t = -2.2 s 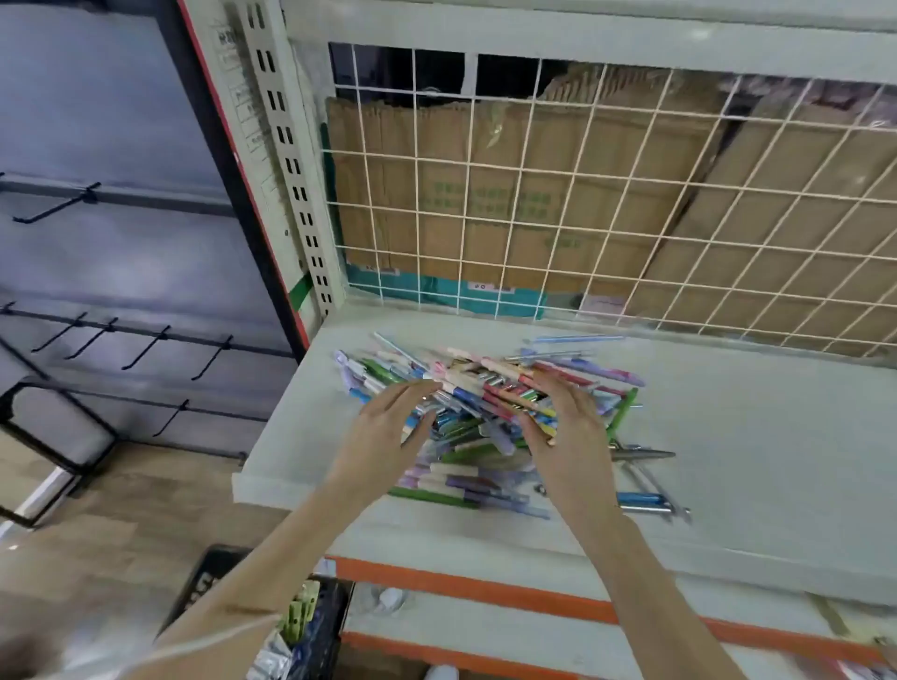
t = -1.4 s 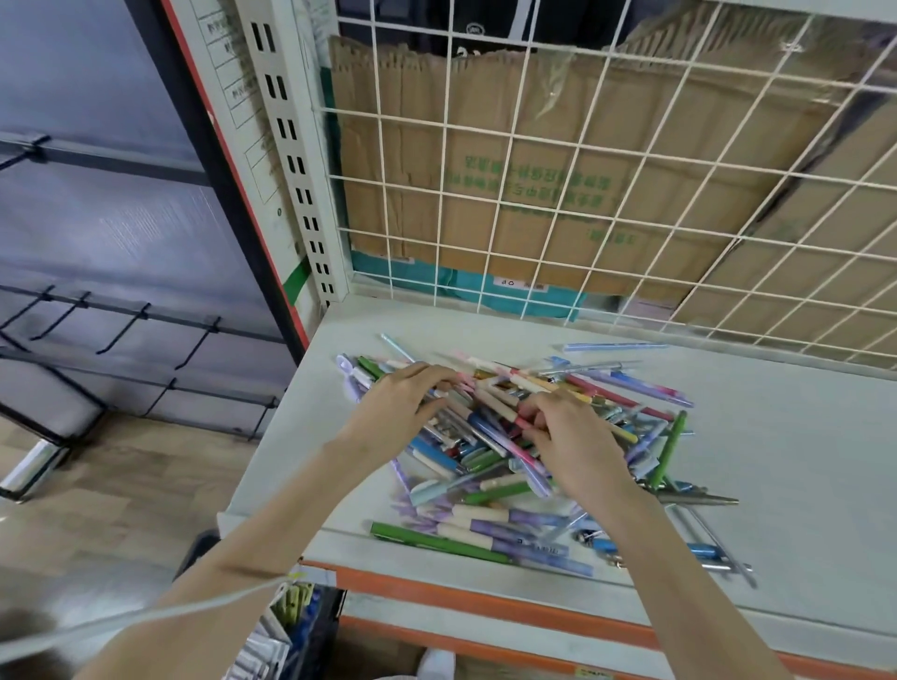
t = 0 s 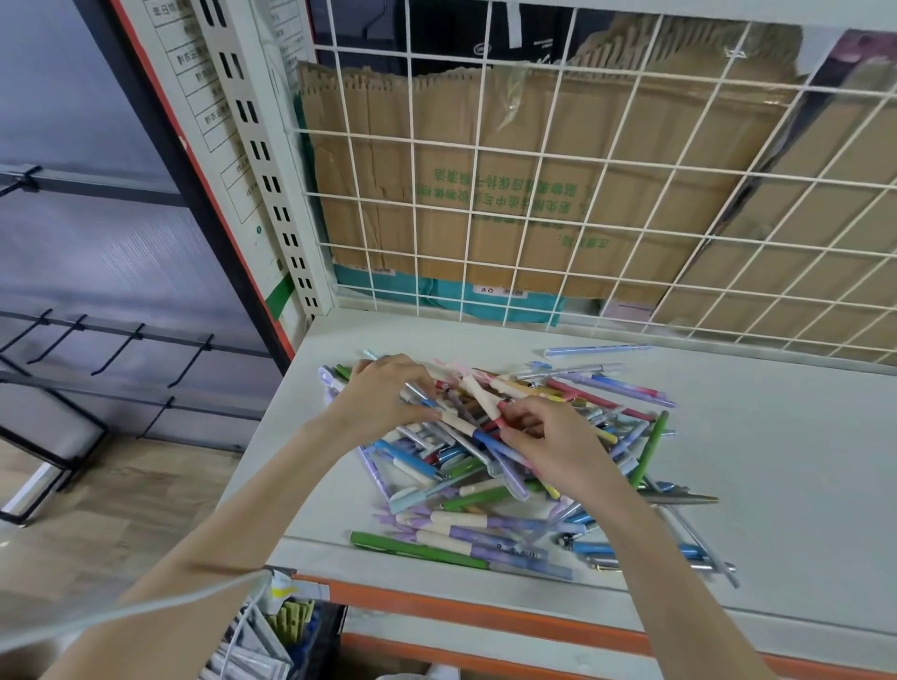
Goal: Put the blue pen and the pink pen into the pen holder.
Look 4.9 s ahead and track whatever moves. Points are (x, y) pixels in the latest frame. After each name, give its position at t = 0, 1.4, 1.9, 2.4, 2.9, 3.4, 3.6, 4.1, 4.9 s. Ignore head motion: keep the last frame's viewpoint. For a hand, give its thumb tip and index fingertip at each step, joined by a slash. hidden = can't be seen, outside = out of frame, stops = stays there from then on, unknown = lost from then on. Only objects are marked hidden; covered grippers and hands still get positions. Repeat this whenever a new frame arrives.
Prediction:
blue pen with cream grip and pink tip: (484, 437) outside outside outside outside outside outside outside outside
pink pen with cream grip and yellow tip: (500, 421) outside hidden outside outside outside outside outside outside
left hand: (443, 412)/(433, 397) outside unknown
right hand: (500, 424)/(493, 414) outside unknown

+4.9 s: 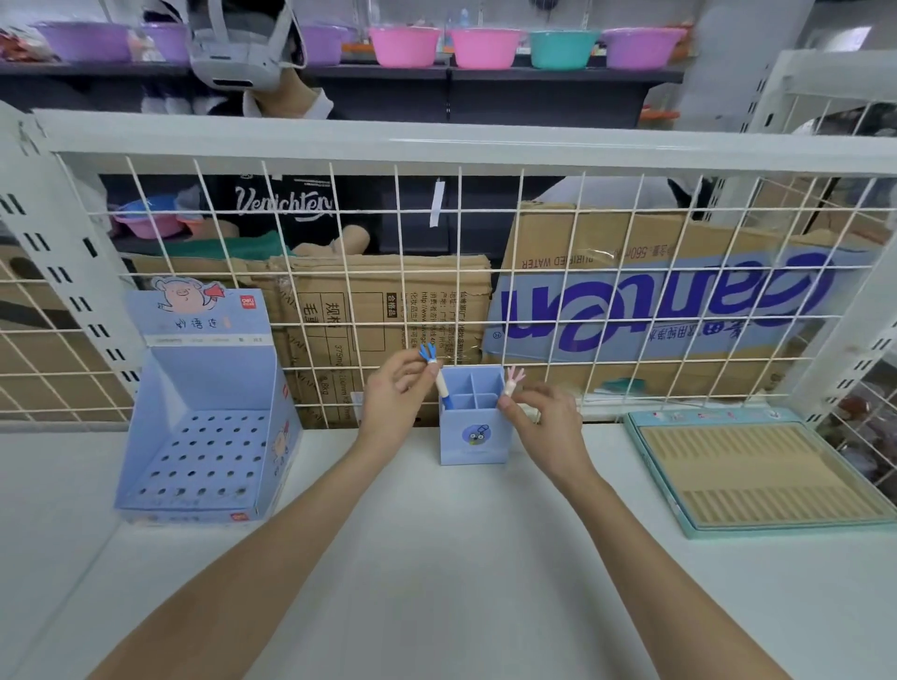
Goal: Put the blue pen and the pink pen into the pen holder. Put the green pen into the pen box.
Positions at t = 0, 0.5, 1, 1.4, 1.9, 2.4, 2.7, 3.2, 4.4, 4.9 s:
blue pen with cream grip and pink tip: (442, 384) (442, 395) (471, 393) stops
left hand: (434, 368)/(432, 358) (430, 398)/(427, 372) (227, 593)/(227, 519) outside outside outside outside outside outside outside
right hand: (503, 397)/(501, 399) (494, 432)/(516, 392) (287, 565)/(283, 502) outside outside outside outside outside outside outside

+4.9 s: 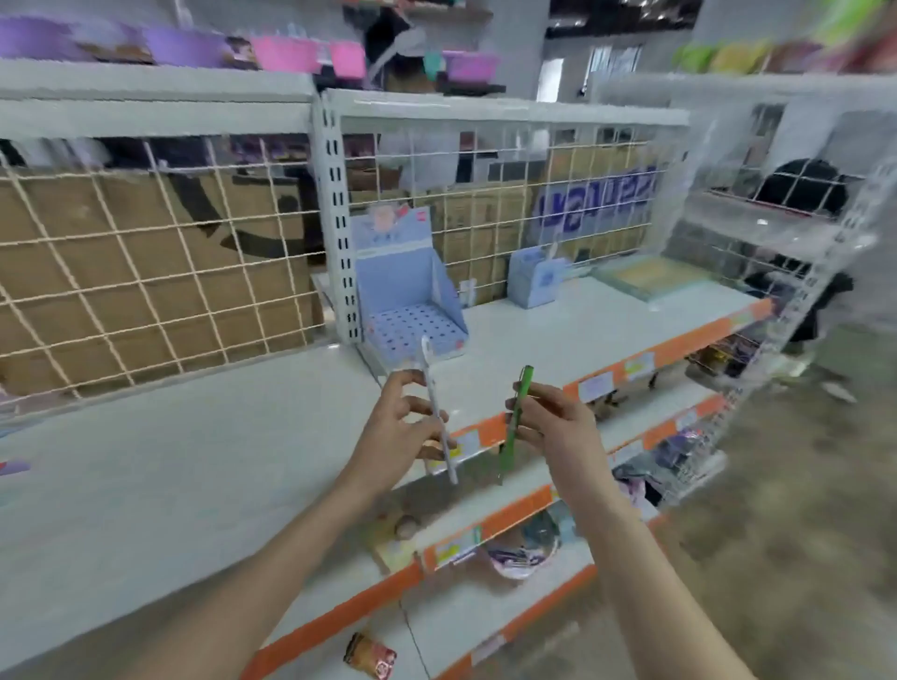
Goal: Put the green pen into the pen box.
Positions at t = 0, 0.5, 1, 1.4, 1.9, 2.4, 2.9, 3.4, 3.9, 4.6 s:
green pen: (514, 421) (660, 387) (600, 309) (500, 309) (500, 306) (504, 299) (500, 299) (500, 301) stops
pale blue pen with oval topper: (437, 411) (619, 366) (549, 294) (416, 290) (385, 284) (374, 282) (375, 279) (375, 283) (379, 282) (373, 287)
left hand: (436, 418)/(433, 388) (622, 365)/(625, 346) (546, 295)/(547, 278) (413, 288)/(409, 276) (390, 276)/(364, 236) (379, 277)/(354, 239) (375, 278)/(362, 243) (372, 280)/(359, 247) (371, 261)/(364, 250) (359, 268)/(359, 262)
right hand: (522, 404)/(511, 394) (670, 362)/(662, 357) (603, 293)/(598, 287) (499, 294)/(491, 290) (497, 290)/(490, 286) (501, 281)/(494, 280) (498, 283)/(489, 280) (498, 285)/(491, 283) stops

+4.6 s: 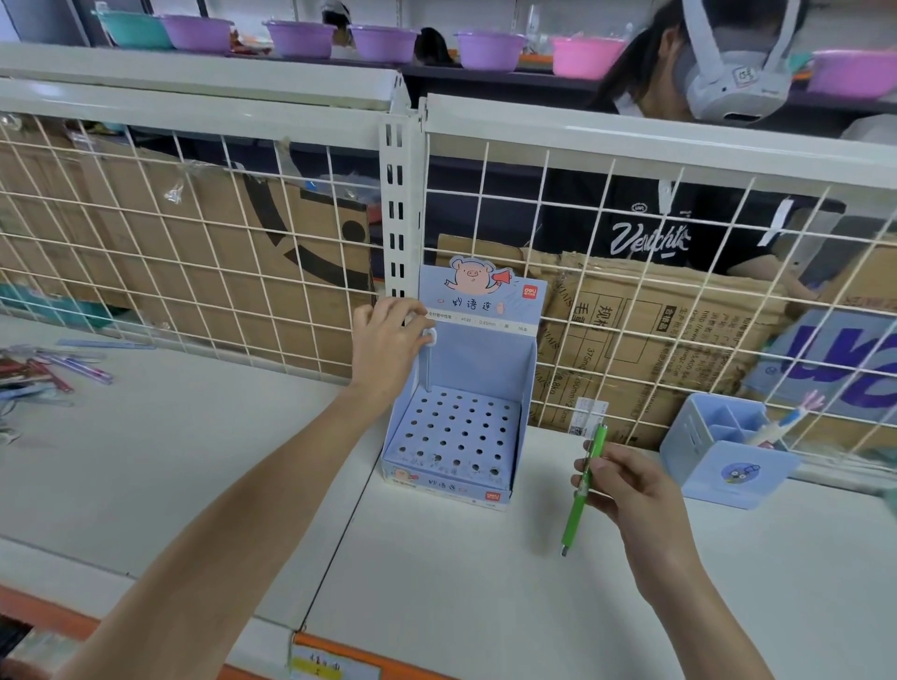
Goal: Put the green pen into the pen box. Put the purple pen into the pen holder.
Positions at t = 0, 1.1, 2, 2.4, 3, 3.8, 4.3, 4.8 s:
green pen: (584, 489) (879, 606) outside outside outside outside hidden hidden
left hand: (424, 329)/(424, 322) (866, 648)/(883, 619) outside outside outside outside (512, 620)/(512, 562) outside
right hand: (593, 464)/(581, 449) (895, 558)/(887, 521) outside outside outside outside (574, 595)/(549, 558) (60, 665)/(25, 598)

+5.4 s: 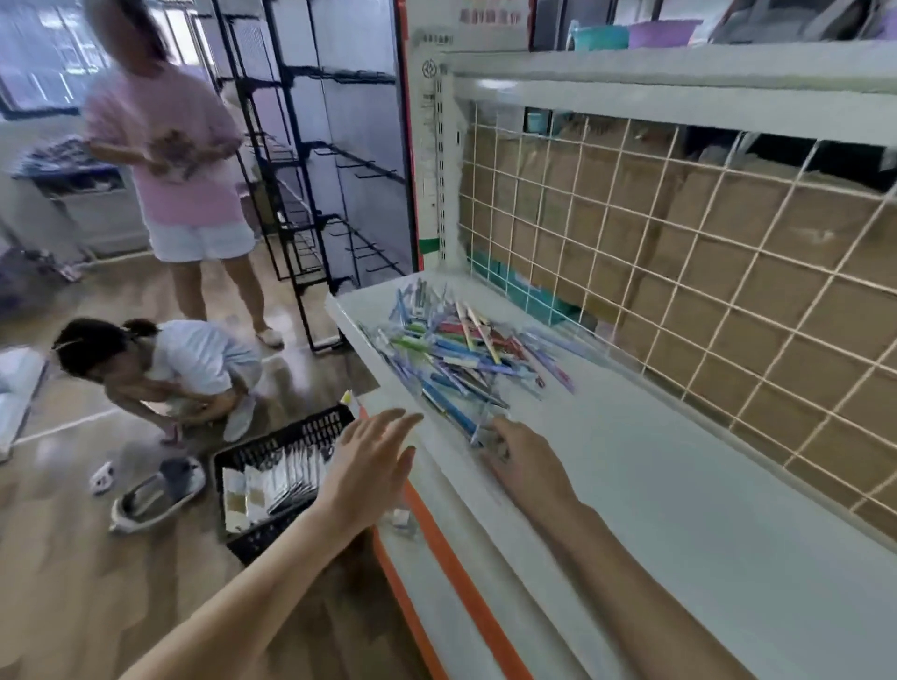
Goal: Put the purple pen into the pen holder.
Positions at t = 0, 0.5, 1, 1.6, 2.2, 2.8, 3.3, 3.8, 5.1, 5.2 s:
pale blue pen with oval topper: hidden hidden (492, 392) (498, 389) (499, 386) (534, 395) (526, 388) (583, 469) outside outside
purple pen with cream grip: hidden (494, 362) (478, 362) (466, 362) (489, 357) (491, 352) (511, 317) (582, 398) outside outside
left hand: (409, 456)/(417, 424) (457, 368)/(459, 353) (452, 368)/(444, 346) (453, 359)/(441, 342) (480, 373)/(478, 345) (479, 363)/(489, 309) (484, 342)/(498, 324) (559, 431)/(585, 398) outside outside
right hand: (476, 446)/(476, 426) (485, 399)/(485, 382) (494, 390)/(489, 379) (502, 393)/(499, 382) (505, 385)/(508, 373) (538, 407)/(543, 387) (527, 397)/(535, 380) (575, 489)/(600, 456) outside outside

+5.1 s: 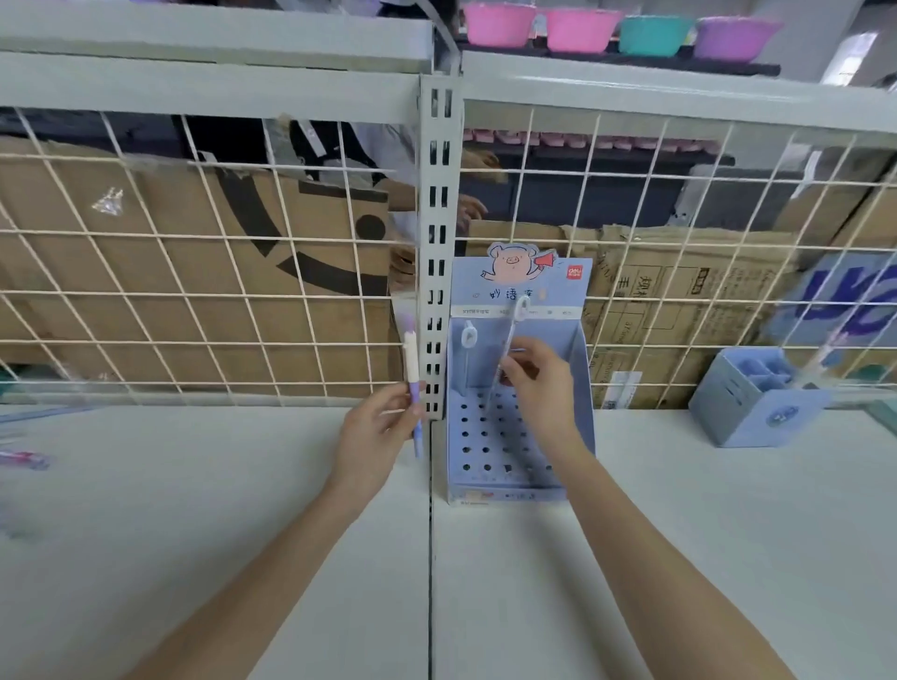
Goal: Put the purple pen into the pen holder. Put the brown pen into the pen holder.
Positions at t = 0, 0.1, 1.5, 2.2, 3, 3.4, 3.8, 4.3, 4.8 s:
pale blue pen with oval topper: (506, 348) (506, 345) (485, 360) stops
purple pen with cream grip: (413, 386) (416, 385) (415, 402) (639, 512) outside outside (876, 320) (799, 351) (879, 342)
left hand: (419, 405)/(424, 387) (421, 404)/(427, 386) (420, 423)/(425, 403) (629, 532)/(636, 489) (758, 439)/(797, 408) (793, 400)/(786, 376) (770, 394)/(777, 387) (757, 399)/(766, 389) (696, 458)/(695, 425)
right hand: (508, 359)/(503, 345) (507, 355)/(503, 343) (487, 380)/(485, 370) (657, 450)/(656, 432) outside outside (870, 312)/(876, 303) (803, 350)/(790, 335) (781, 385)/(769, 351)

